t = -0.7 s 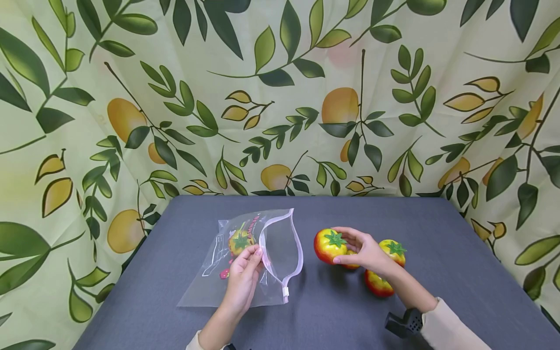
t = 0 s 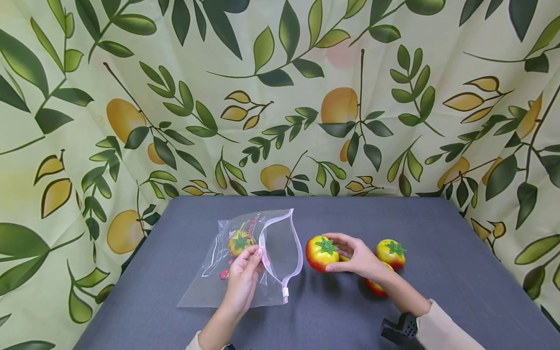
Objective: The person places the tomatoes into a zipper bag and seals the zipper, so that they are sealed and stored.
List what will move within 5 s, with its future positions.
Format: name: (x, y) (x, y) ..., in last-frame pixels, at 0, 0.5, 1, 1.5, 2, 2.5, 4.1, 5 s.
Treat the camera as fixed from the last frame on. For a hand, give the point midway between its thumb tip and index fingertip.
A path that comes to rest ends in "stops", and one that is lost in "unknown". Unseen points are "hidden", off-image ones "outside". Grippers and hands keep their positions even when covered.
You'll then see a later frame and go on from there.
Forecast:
red and yellow tomato: (322, 253) (316, 256) (308, 259) (304, 257) (297, 258) (252, 244) stops
right hand: (328, 252) (321, 255) (313, 258) (308, 256) (306, 256) (310, 260) (331, 255) (350, 250)

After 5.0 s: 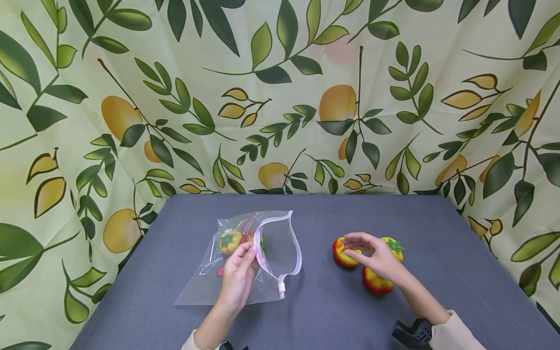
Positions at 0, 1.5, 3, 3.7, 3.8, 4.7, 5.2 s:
right hand: (349, 248) (377, 240) (396, 241) (397, 245) stops

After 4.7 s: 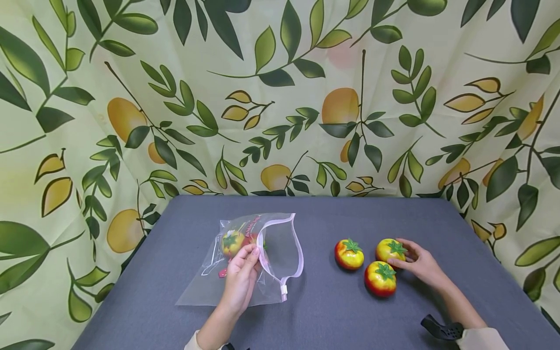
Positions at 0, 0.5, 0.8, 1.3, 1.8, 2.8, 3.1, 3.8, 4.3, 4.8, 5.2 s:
red and yellow tomato: (390, 254) (391, 252) (390, 252) (390, 249) (390, 247) (383, 243) (380, 243) (375, 242) (370, 243) (364, 244) (359, 245)
right hand: (399, 251) (398, 251) (398, 251) (398, 248) (398, 245) (390, 241) (388, 240) (382, 241) (377, 242) (371, 243) (366, 244)

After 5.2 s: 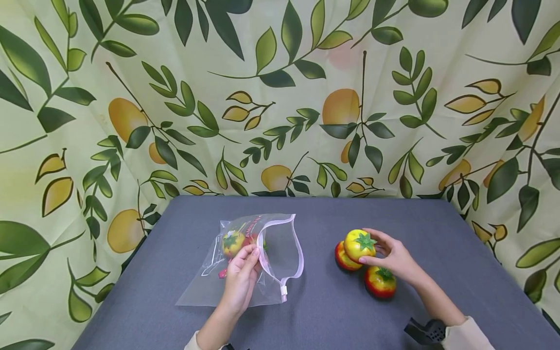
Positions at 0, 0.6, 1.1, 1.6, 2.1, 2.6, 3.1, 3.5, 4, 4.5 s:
red and yellow tomato: (360, 246) (354, 249) (349, 251) (342, 254) (336, 260) (330, 262) (323, 264) (319, 265) (307, 264) (303, 263)
right hand: (367, 245) (360, 248) (355, 250) (348, 254) (341, 259) (334, 262) (327, 264) (322, 264) (311, 263) (308, 261)

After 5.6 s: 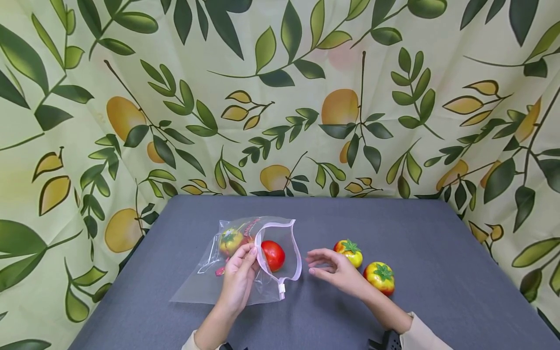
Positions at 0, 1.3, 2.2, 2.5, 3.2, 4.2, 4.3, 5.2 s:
right hand: (312, 265) (331, 263) (348, 261) (353, 259) (366, 256) (379, 264) (379, 265) (383, 274)

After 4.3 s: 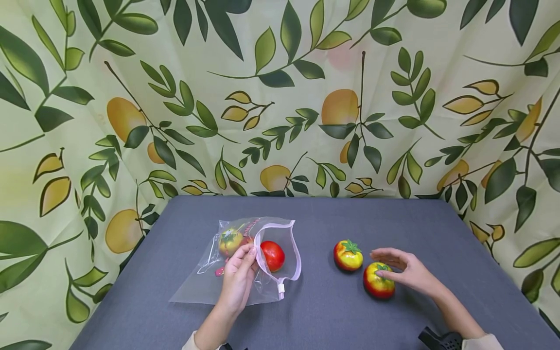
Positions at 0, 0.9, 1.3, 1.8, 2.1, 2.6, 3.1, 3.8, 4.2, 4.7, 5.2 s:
red and yellow tomato: (379, 281) (379, 281) (379, 280) (379, 279) (379, 277) (377, 273) (374, 268) (372, 266) (369, 266) (363, 265) (357, 266)
right hand: (379, 265) (384, 274) (385, 277) (384, 278) (383, 276) (384, 273) (380, 268) (378, 266) (375, 265) (369, 265) (363, 266)

